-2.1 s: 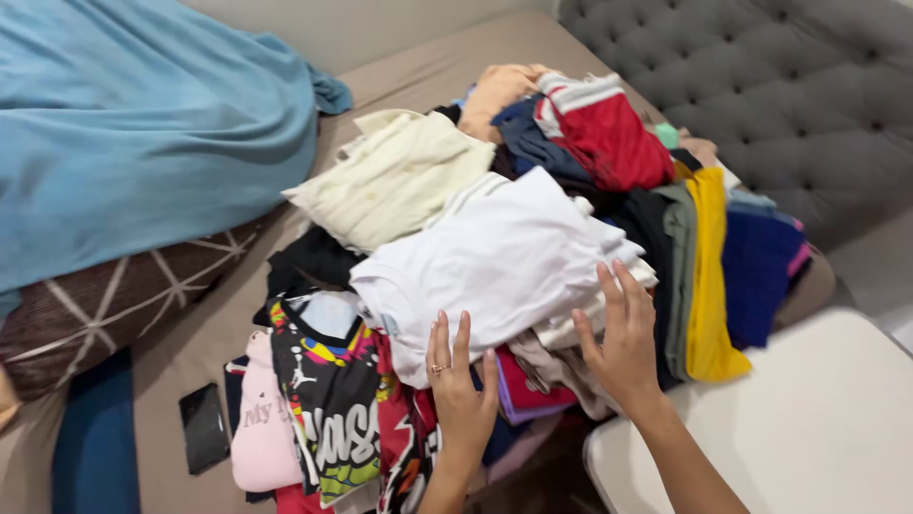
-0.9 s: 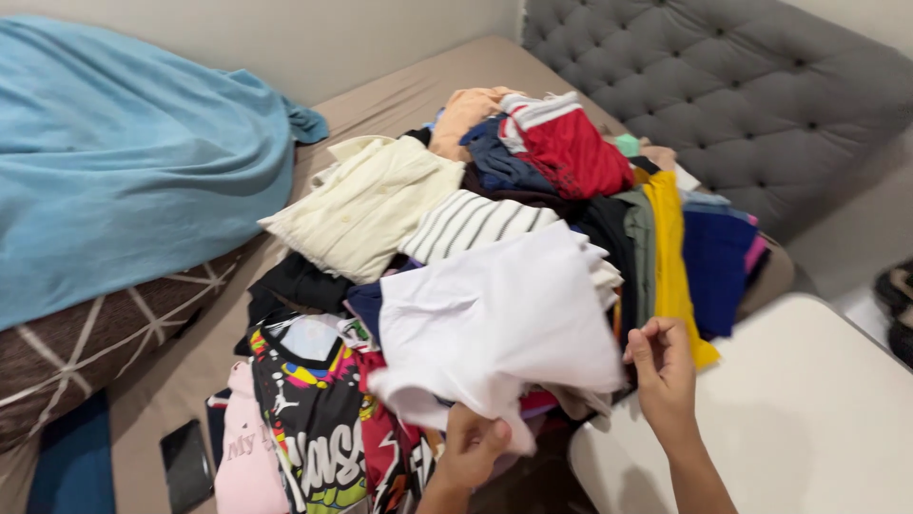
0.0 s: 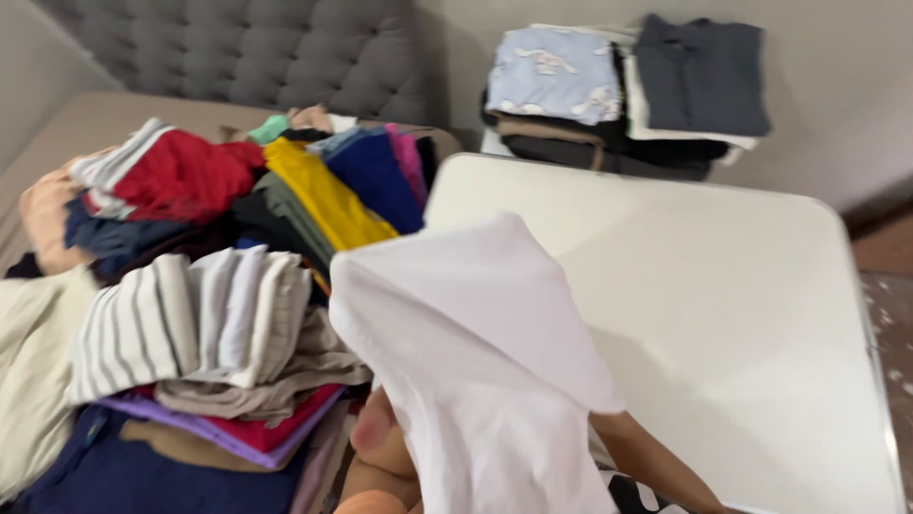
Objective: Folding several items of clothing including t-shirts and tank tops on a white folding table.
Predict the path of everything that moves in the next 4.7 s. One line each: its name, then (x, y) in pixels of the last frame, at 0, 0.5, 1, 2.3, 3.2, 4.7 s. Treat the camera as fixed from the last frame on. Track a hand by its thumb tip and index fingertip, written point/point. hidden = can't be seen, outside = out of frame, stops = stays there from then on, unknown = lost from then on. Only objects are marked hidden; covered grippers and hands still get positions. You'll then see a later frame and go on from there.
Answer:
white t-shirt: (471, 357) (518, 278) (626, 268) (589, 320) (590, 330) (665, 213)
left hand: (451, 437)/(470, 374) (484, 286)/(491, 246) (458, 246)/(463, 236) (447, 340)/(429, 326) (450, 325)/(424, 305) (350, 223)/(369, 209)

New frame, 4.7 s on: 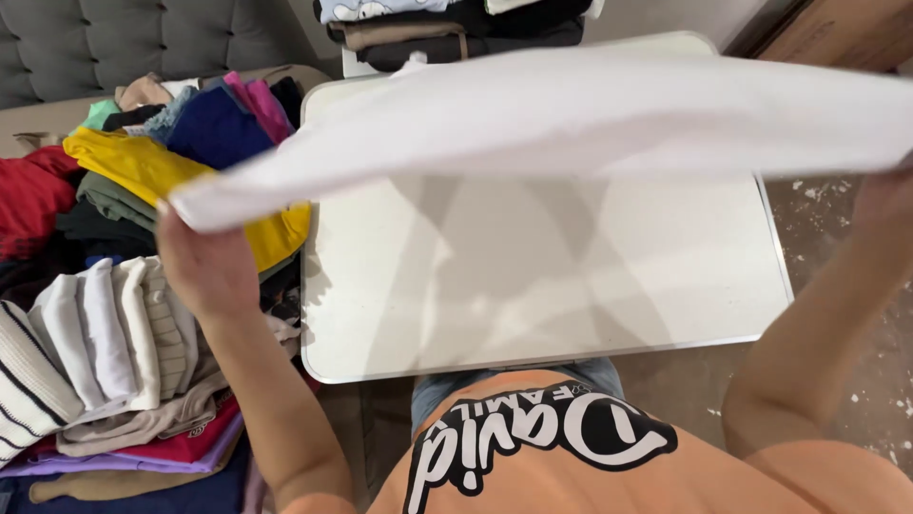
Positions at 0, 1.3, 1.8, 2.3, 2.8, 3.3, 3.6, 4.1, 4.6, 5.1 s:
white t-shirt: (542, 117) (527, 251) (517, 249) (519, 249) (527, 230) (535, 228) (526, 255) (529, 245) (549, 229) (535, 127)
left hand: (170, 213)/(193, 190) (343, 195)/(320, 189) (313, 190)/(323, 188) (312, 182)/(316, 182) (245, 171)/(248, 169) (272, 158)/(286, 152) (292, 200)/(315, 200) (315, 210)/(302, 197) (260, 188)/(235, 170) (181, 74)/(148, 62)
right hand: outside/(889, 96) (651, 105)/(661, 104) (703, 76)/(693, 82) (747, 98)/(731, 89) (819, 106)/(815, 101) (748, 140)/(734, 148) (705, 167)/(692, 164) (716, 181)/(720, 155) (850, 153)/(881, 132) outside

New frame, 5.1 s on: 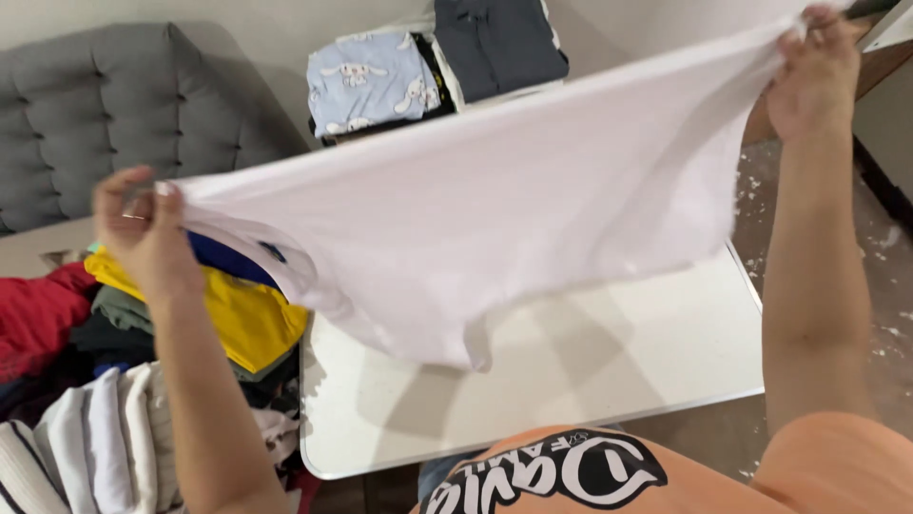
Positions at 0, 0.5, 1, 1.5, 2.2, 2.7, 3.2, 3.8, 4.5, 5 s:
white t-shirt: (499, 200) (495, 173) (498, 232) (499, 239) (503, 236) (506, 241) (511, 252) stops
left hand: (176, 190)/(147, 184) (210, 281)/(183, 269) (326, 358)/(315, 349) (322, 375)/(305, 359) (486, 311)/(476, 281) (429, 340)/(390, 310) (379, 352)/(320, 337) (370, 251)/(359, 242) (345, 360)/(351, 350) (401, 321)/(384, 290)
right hand: (776, 38)/(792, 13) (783, 143)/(802, 110) (692, 254)/(700, 236) (715, 265)/(723, 248) (494, 310)/(486, 278) (585, 279)/(601, 240) (632, 272)/(647, 238) (425, 264)/(444, 249) (448, 329)/(428, 331) (407, 325)/(392, 295)

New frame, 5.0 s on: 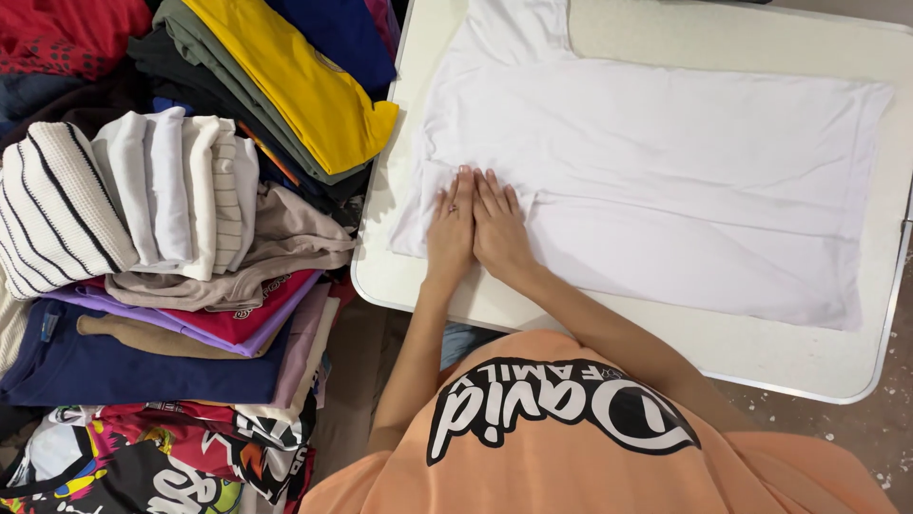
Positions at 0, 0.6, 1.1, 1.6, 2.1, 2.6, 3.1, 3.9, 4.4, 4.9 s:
white t-shirt: (635, 186) (614, 173) (609, 179) (627, 201) (641, 198) (628, 224) (627, 222) (636, 229) (614, 230) (622, 225)
left hand: (474, 212)/(469, 172) (491, 217)/(478, 180) (489, 214)/(481, 183) (475, 53)/(461, 34) (467, 49)/(458, 50) (429, 254)/(416, 242) (414, 261)/(403, 248) (493, 184)/(471, 142) (508, 195)/(481, 147) (440, 224)/(430, 207)
right hand: (478, 218)/(473, 180) (624, 223)/(655, 184) (785, 238)/(820, 209) (860, 126)/(873, 100) (894, 140)/(905, 131) (855, 278)/(850, 271) (861, 294)/(840, 277) (505, 198)/(515, 160) (772, 226)/(819, 196) (628, 206)/(627, 189)

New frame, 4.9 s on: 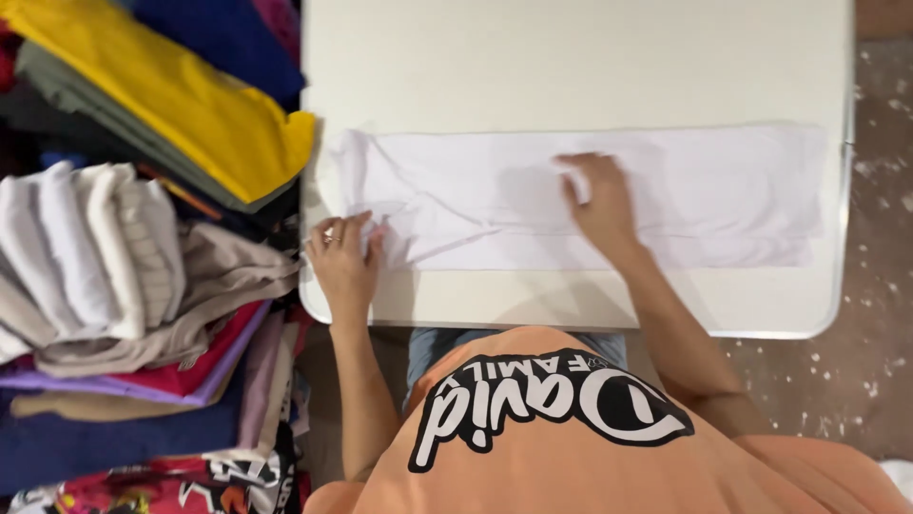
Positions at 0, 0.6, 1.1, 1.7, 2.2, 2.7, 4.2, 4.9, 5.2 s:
white t-shirt: (564, 200) (574, 195) (587, 197) (581, 197) (562, 201) (570, 197) (481, 191) (462, 198) (464, 194)
left hand: (377, 228)/(363, 212) (365, 222)/(347, 220) (373, 162)/(359, 147) (415, 171)/(394, 135) (414, 174)/(393, 142) (576, 165)/(535, 117) (344, 205)/(370, 188) (371, 200)/(351, 168) (442, 181)/(430, 144)
right hand: (568, 179)/(564, 162) (435, 200)/(458, 197) (467, 179)/(484, 154) (451, 191)/(461, 146) (705, 172)/(746, 140) (777, 184)/(826, 167) (382, 210)/(388, 160) (406, 214)/(391, 173) (442, 212)/(439, 164)

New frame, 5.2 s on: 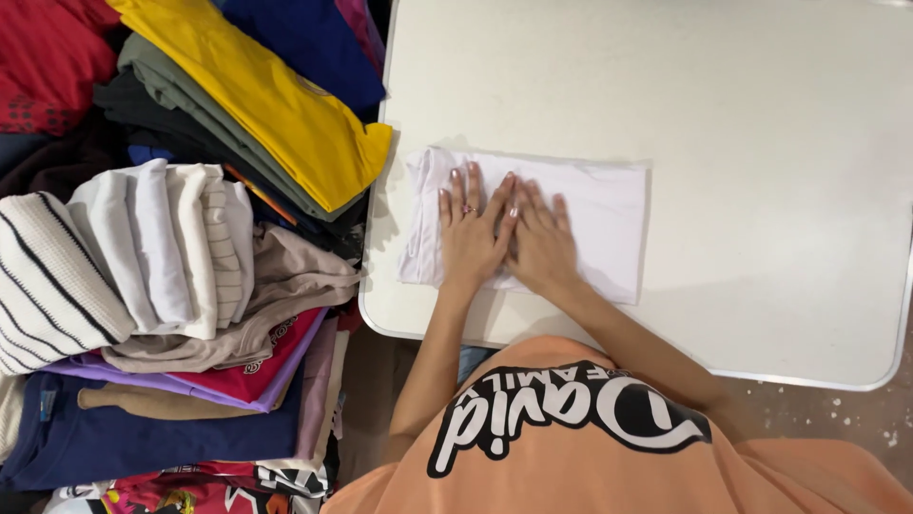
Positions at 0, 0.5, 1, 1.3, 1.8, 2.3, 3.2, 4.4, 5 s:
white t-shirt: (531, 226) (545, 226) (540, 224) (620, 212) (608, 220) (606, 229) (591, 234) (614, 245) (689, 166)
left hand: (512, 212)/(503, 173) (502, 212)/(483, 179) (479, 203)/(508, 183) (519, 143)/(566, 139) (576, 200)/(573, 158) (555, 143)/(565, 98) (553, 192)/(519, 175) (584, 300)/(561, 233) (640, 234)/(631, 148)
right hand: (504, 240)/(507, 193) (630, 222)/(663, 183) (625, 292)/(619, 209) (574, 375)/(537, 323) (610, 262)/(594, 242) (593, 253)/(588, 217) (629, 204)/(672, 168) (672, 205)/(669, 180) (783, 109)/(765, 79)

